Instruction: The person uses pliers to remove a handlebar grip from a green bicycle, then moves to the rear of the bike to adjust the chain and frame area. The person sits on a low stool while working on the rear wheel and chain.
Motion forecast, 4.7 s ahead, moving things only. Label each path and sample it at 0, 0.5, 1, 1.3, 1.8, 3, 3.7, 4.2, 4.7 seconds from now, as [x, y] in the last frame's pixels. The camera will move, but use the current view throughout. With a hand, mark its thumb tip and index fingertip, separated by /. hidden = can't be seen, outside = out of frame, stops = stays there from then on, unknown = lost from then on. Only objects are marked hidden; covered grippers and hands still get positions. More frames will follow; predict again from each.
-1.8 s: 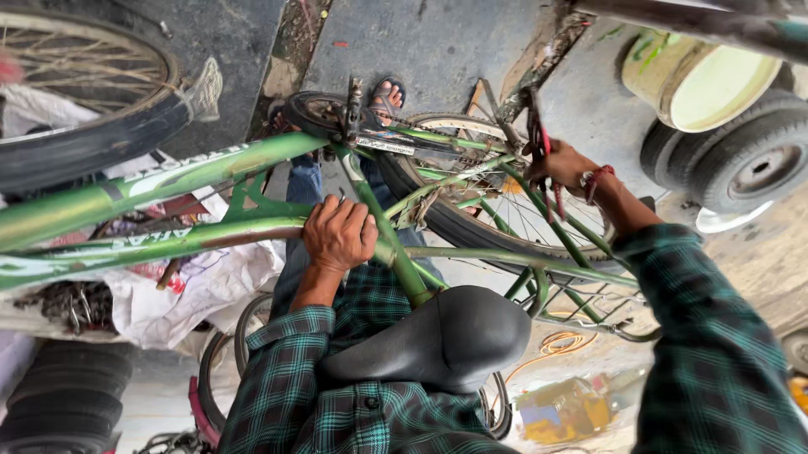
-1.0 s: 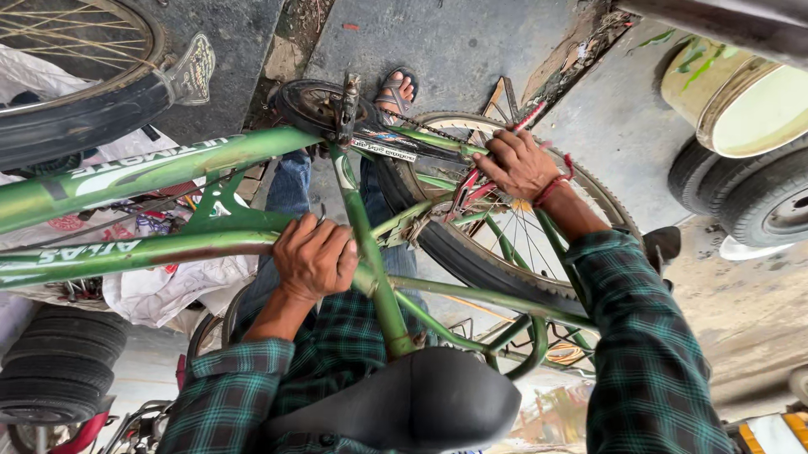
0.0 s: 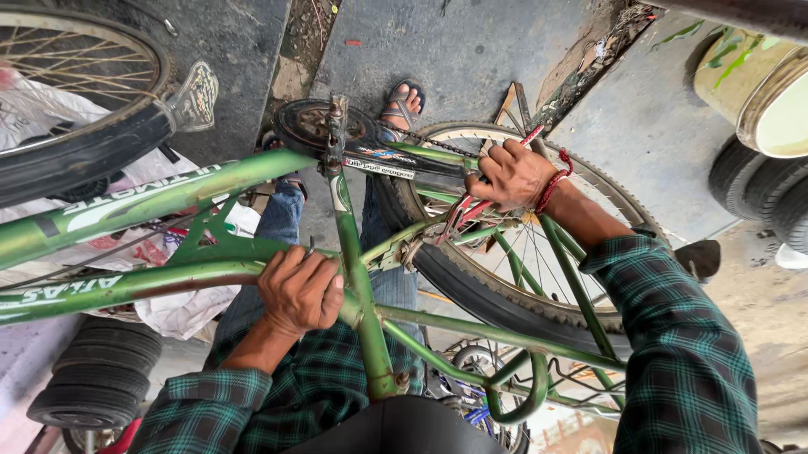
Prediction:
green bicycle: [343, 290] [340, 287] [349, 278] [355, 273] [344, 265] [355, 246] [342, 263] stops
red-handled pliers: [480, 195] [468, 191] [473, 171] [484, 179] [519, 119] [552, 280] [509, 267] stops
metal Allen key: [311, 245] [306, 246] [314, 238] [321, 236] [313, 221] hidden hidden hidden hidden
left hand: [340, 275]/[333, 264] [335, 278]/[326, 271] [343, 266]/[332, 264] [348, 266]/[335, 264] [342, 250]/[328, 251] [430, 196]/[421, 192] [409, 198]/[400, 193] [406, 196]/[399, 189] [395, 190]/[389, 190]
right hand: [490, 195]/[479, 180] [464, 177]/[464, 167] [478, 173]/[463, 149] [487, 168]/[474, 158] [550, 108]/[547, 102] [571, 282]/[592, 292] [524, 280]/[548, 290] stops

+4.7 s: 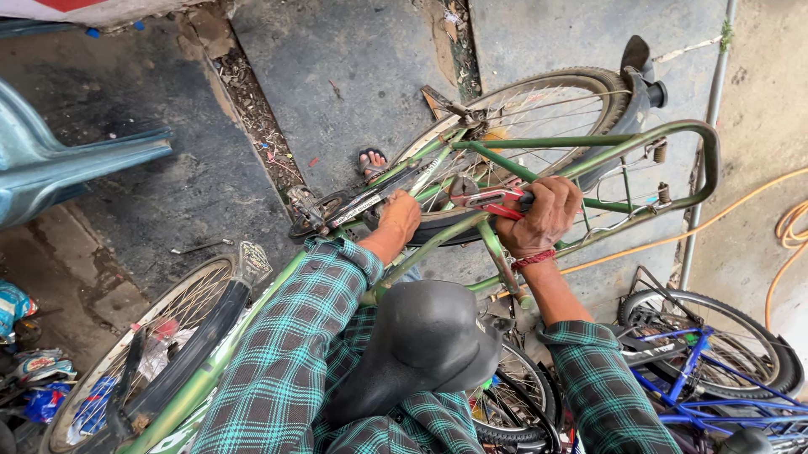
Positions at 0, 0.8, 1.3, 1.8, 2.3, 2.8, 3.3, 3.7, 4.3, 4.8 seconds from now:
green bicycle: [379, 285] [365, 285] [363, 287] [364, 288] [359, 289] [349, 302] [340, 307] [337, 307] [329, 292] [336, 299]
red-handled pliers: [492, 199] [505, 201] [518, 201] [517, 201] [517, 195] [518, 164] [516, 131] [507, 98] [486, 53] [510, 18]
thin black brake cable: hidden hidden [389, 248] [388, 255] [322, 329] hidden hidden hidden hidden hidden
left hand: [395, 218]/[391, 221] [404, 186]/[381, 196] [400, 241]/[394, 244] [395, 248]/[397, 247] [302, 304]/[304, 301] [222, 266]/[229, 263] [237, 265]/[243, 263] [285, 280]/[272, 265] [341, 356]/[338, 352] [367, 366]/[368, 363]
right hand: [516, 196]/[531, 189] [523, 191]/[538, 189] [537, 193]/[550, 187] [539, 196]/[548, 188] [535, 190]/[549, 184] [537, 161]/[550, 156] [537, 134]/[552, 125] [526, 107]/[542, 97] [496, 81]/[516, 54] [511, 44]/[539, 29]

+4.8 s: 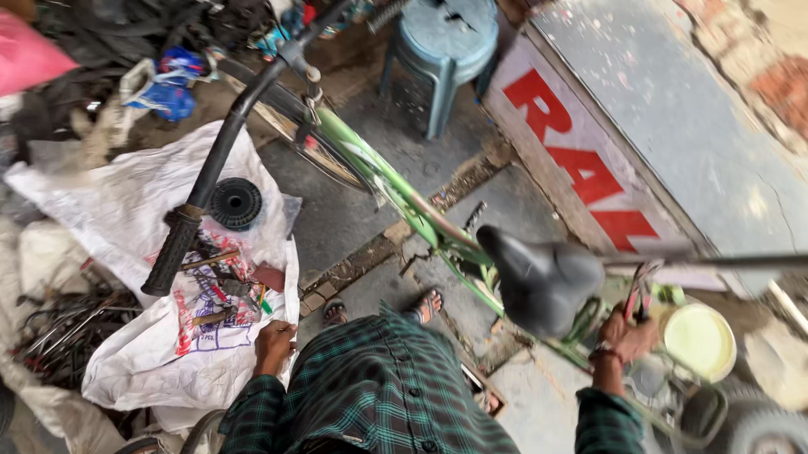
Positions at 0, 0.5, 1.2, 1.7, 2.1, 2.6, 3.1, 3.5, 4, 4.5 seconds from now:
red-handled pliers: [638, 293] [530, 404] [439, 382] [434, 369] [425, 373] [410, 402] [399, 437] outside outside outside
left hand: [301, 317]/[299, 319] [273, 334]/[276, 333] [306, 317]/[297, 325] [298, 315]/[293, 323] [295, 317]/[292, 326] [293, 305]/[289, 316] [314, 296]/[320, 288] [357, 323]/[373, 295] [460, 358]/[463, 356] [556, 362]/[566, 366]
right hand: [626, 301]/[641, 314] [513, 373]/[517, 379] [427, 385]/[432, 403] [421, 372]/[439, 390] [413, 381]/[426, 397] [397, 405]/[400, 421] [388, 435]/outside [423, 447]/outside outside outside

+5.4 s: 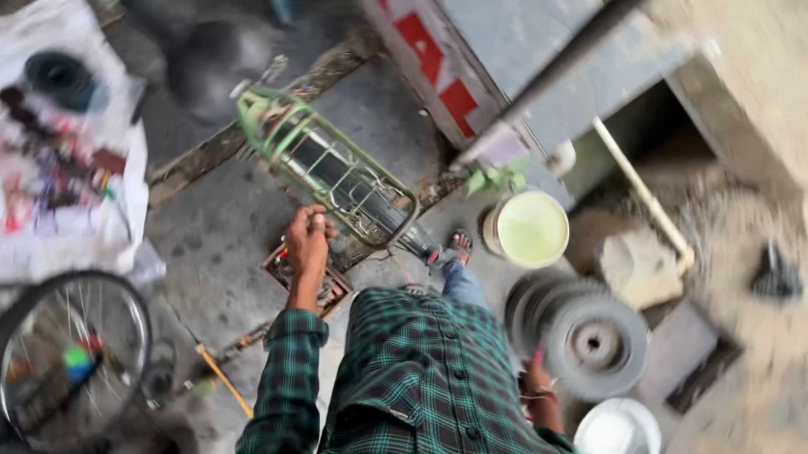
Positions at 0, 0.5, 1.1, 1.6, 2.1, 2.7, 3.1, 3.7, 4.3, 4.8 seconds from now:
red-handled pliers: [537, 362] [544, 293] [568, 238] [540, 232] [540, 198] [495, 155] [478, 142] [494, 64] outside outside
metal Allen key: [323, 213] hidden hidden [375, 302] hidden hidden hidden [380, 106] [321, 76] outside
left hand: [321, 212]/[321, 201] [334, 217]/[312, 224] [326, 219]/[309, 236] [373, 301]/[369, 297] [330, 238]/[320, 238] [306, 178]/[302, 172] [302, 168]/[290, 157] [364, 119]/[367, 121] [315, 88]/[316, 82] outside
right hand: [512, 353]/[517, 360] [527, 299]/[532, 298] [554, 254]/[560, 262] [536, 251]/[547, 251] [534, 217]/[546, 219] [500, 177]/[500, 177] [483, 157]/[490, 158] [489, 86]/[496, 100] [368, 5]/[362, 3] outside

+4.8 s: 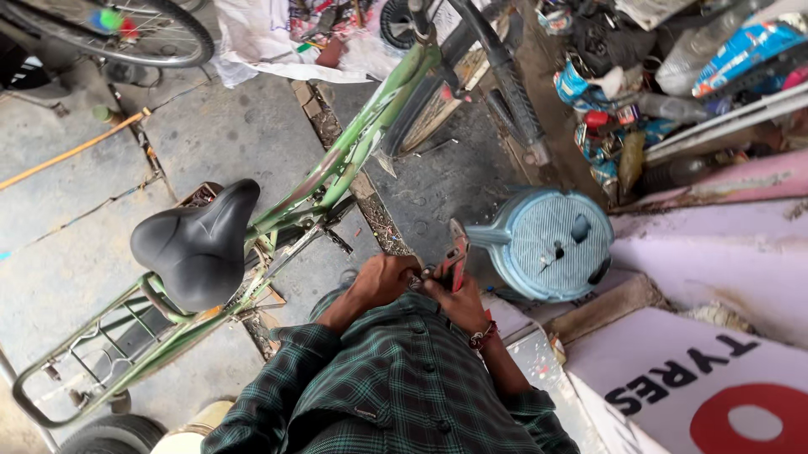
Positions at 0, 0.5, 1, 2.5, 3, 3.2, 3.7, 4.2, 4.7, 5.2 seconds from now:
red-handled pliers: [456, 256] [416, 264] [435, 262] [360, 244] [359, 258] [361, 257] [357, 268] [361, 270] [361, 270] hidden
metal Allen key: [417, 276] hidden hidden hidden hidden hidden hidden [369, 255] stops
thin black brake cable: hidden hidden hidden hidden hidden hidden hidden hidden [327, 115] [300, 111]
left hand: [409, 272]/[416, 270] [383, 279]/[388, 270] [287, 249]/[260, 235] unknown
right hand: [429, 283]/[437, 278] [409, 290]/[415, 281] [442, 276]/[443, 273] [375, 247]/[378, 241] [374, 256]/[371, 245] [373, 257]/[371, 243] [371, 263]/[351, 251] [355, 217]/[352, 211] [357, 201]/[355, 195] [350, 200]/[349, 195]

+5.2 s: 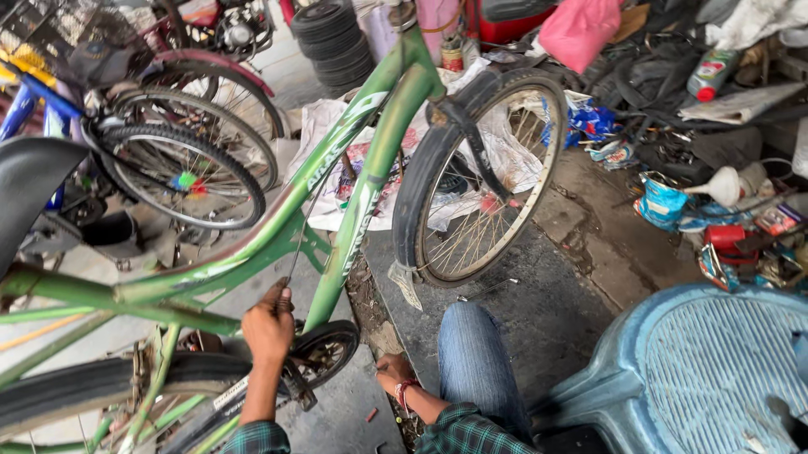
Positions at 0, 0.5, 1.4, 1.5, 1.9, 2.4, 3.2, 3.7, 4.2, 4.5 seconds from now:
thin black brake cable: [307, 227] [320, 221] [368, 173] [365, 169] [365, 141] [428, 85] [444, 72] [456, 44] [447, 74] [448, 76]
left hand: [287, 287]/[284, 276] [293, 294]/[296, 281] [339, 288]/[339, 280] [323, 292]/[329, 276] [297, 304]/[303, 283] [367, 188]/[365, 173] [354, 175]/[333, 127] [362, 165]/[337, 142] [363, 165]/[340, 148] [363, 171]/[340, 155]
right hand: [371, 367]/[371, 359] [379, 257]/[380, 251] [389, 92]/[392, 104] [392, 91]/[393, 103] [405, 78]/[406, 85] outside [474, 33]/[488, 25] outside [436, 69]/[451, 54] [441, 80]/[459, 67]

